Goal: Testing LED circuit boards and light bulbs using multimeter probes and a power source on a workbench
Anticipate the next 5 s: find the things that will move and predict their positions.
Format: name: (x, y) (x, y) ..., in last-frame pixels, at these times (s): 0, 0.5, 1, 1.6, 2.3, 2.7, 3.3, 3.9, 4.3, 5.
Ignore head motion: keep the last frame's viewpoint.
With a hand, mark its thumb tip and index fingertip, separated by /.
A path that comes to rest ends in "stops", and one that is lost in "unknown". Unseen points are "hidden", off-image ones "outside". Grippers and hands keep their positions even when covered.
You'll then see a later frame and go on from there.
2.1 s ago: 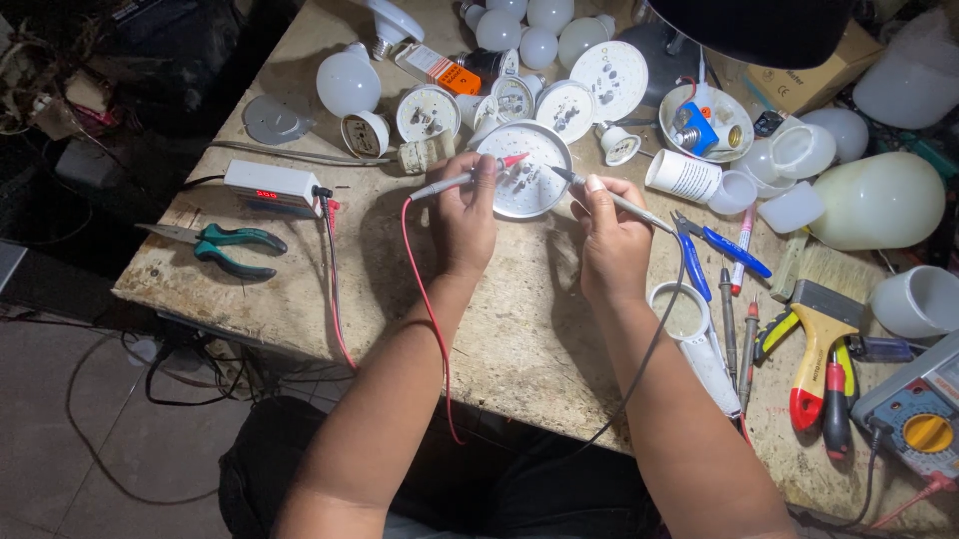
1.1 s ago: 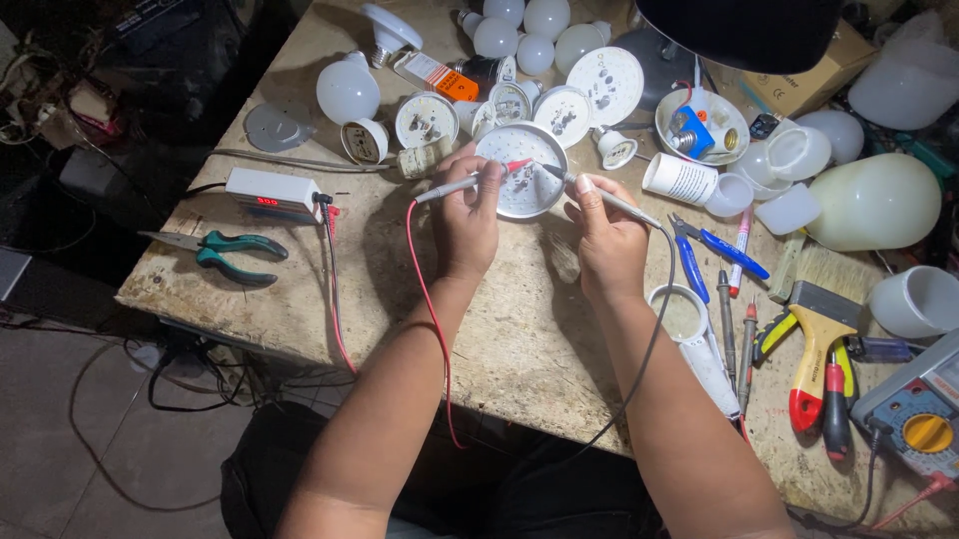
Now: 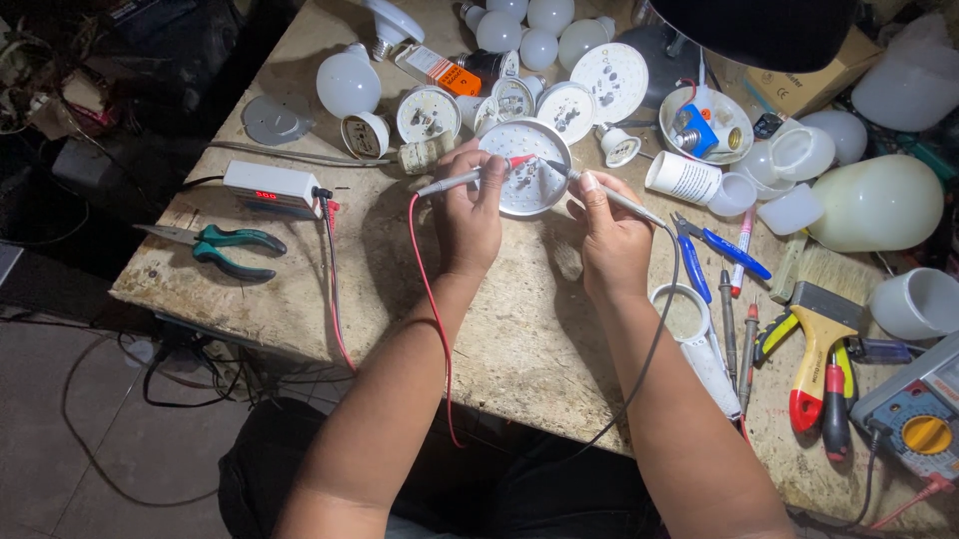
black-tipped test probe: (604, 192) (604, 191) (603, 191) (629, 186) (615, 190) stops
right hand: (582, 176)/(584, 171) (583, 177)/(583, 172) (582, 176)/(584, 171) (613, 167)/(605, 156) (601, 173)/(594, 166) (598, 174)/(599, 168) (595, 186)/(594, 177) stops

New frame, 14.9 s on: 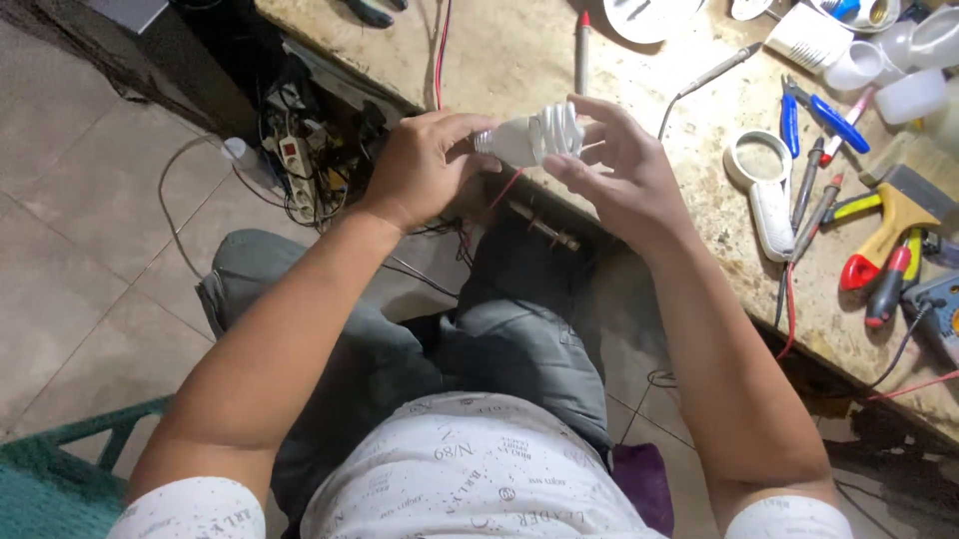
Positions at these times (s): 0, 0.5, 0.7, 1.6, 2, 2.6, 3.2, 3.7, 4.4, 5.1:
white spiral CFL bulb: (530, 138) (548, 90) (624, 17) outside outside (633, 4) (647, 23) outside stops
left hand: (499, 163)/(501, 122) (521, 107)/(517, 57) (539, 87)/outside outside outside outside (624, 3)/outside (626, 6)/outside outside/(643, 41) (629, 6)/(640, 51)
right hand: (550, 163)/(567, 105) (568, 133)/(575, 67) (642, 68)/outside (660, 29)/outside (646, 34)/outside (656, 24)/outside (632, 63)/outside (657, 31)/outside outside outside

